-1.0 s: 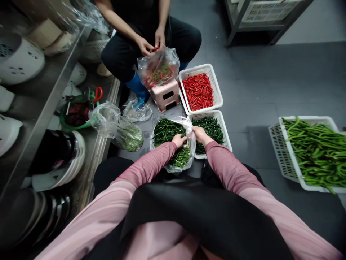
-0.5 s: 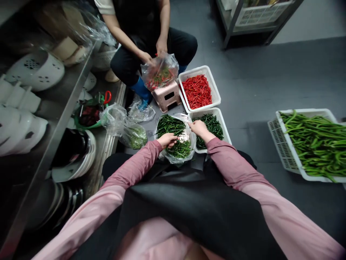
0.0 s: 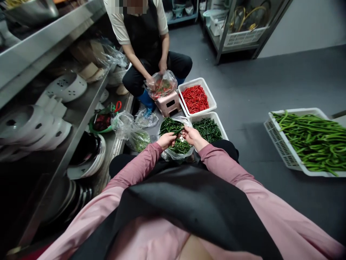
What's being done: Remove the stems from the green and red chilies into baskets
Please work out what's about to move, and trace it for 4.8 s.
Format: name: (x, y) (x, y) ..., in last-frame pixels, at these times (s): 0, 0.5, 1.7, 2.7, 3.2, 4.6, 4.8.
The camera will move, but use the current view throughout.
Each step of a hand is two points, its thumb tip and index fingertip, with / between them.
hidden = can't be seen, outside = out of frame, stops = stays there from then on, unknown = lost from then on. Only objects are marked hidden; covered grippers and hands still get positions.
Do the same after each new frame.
handful of dark green chilies: (187, 128) (184, 127) (180, 138) (196, 131) (198, 133) (196, 132) (193, 135)

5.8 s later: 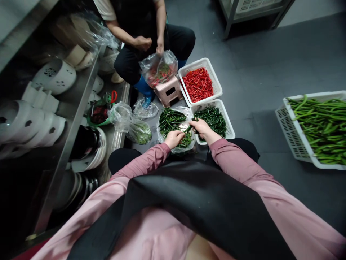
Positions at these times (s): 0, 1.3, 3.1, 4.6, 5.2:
handful of dark green chilies: hidden (196, 125) hidden (188, 123) (188, 118)
left hand: (186, 134)/(186, 137) (180, 119)/(179, 122) (183, 124)/(183, 119) (185, 131)/(183, 130) (182, 127)/(181, 129)

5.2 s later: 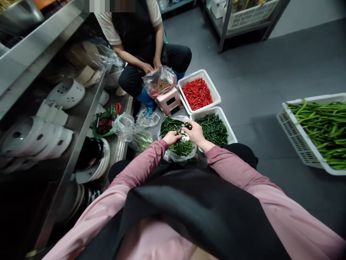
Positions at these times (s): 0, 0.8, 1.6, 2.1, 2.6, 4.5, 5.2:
handful of dark green chilies: (188, 126) (189, 133) (190, 133) (190, 133) (191, 135) hidden hidden
curved green chili: hidden hidden (169, 141) (170, 152) (170, 132) hidden hidden
left hand: (182, 135)/(181, 137) (176, 130)/(178, 134) (175, 131)/(174, 134) (182, 136)/(180, 139) (169, 124)/(174, 128) (179, 134)/(178, 133) (177, 133)/(176, 136)
right hand: (183, 127)/(186, 126) (184, 136)/(186, 135) unknown

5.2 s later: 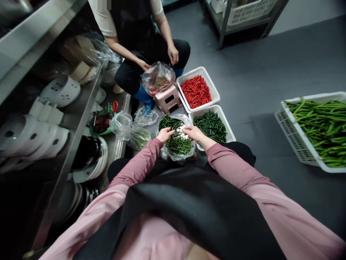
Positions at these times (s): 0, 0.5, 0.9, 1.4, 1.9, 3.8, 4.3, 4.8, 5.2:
handful of dark green chilies: hidden hidden (180, 133) (190, 125) (186, 127) (187, 127) (193, 129) stops
left hand: (176, 131)/(174, 134) (175, 130)/(175, 133) (178, 130)/(174, 132) (177, 136)/(174, 135) (180, 135)/(180, 140) unknown

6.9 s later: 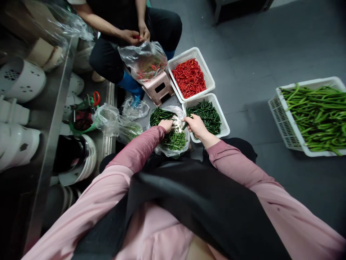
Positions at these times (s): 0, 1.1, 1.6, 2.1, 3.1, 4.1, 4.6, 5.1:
handful of dark green chilies: (187, 123) (179, 121) (178, 125) (175, 127) (176, 126) (178, 125) (179, 125) (185, 133)
left hand: (173, 127)/(172, 126) (177, 131)/(174, 135) (165, 116)/(171, 127) (169, 117)/(174, 127) (168, 118)/(171, 127) (163, 118)/(164, 126) (173, 116)/(174, 122) (173, 126)/(170, 124)
right hand: (183, 119)/(184, 120) (174, 122)/(177, 124) (172, 128)/(172, 126) (169, 134)/(170, 131) (171, 133)/(173, 130) (172, 129)/(173, 126) (172, 129)/(173, 128) (177, 127)/(179, 127)

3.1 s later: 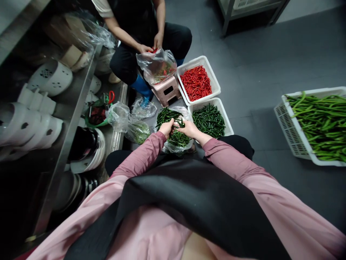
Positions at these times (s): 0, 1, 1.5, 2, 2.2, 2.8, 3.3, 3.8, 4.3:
handful of dark green chilies: (182, 124) (184, 122) (185, 122) (190, 131) (190, 127) (189, 129) (187, 125) (191, 128) (203, 124)
left hand: (175, 116)/(177, 125) (170, 116)/(171, 123) (180, 114)/(181, 120) (179, 125)/(176, 123) (170, 125)/(169, 123) (170, 136)/(170, 134) (184, 128)/(181, 131) (189, 133)/(185, 138) (184, 136)/(178, 141)
right hand: (177, 130)/(179, 127) (178, 126)/(179, 123) (178, 126)/(179, 125) (183, 125)/(185, 124) (185, 123)/(187, 122) (182, 124)/(185, 124) (181, 121)/(184, 122) (186, 119)/(187, 120) (200, 114)/(202, 115)

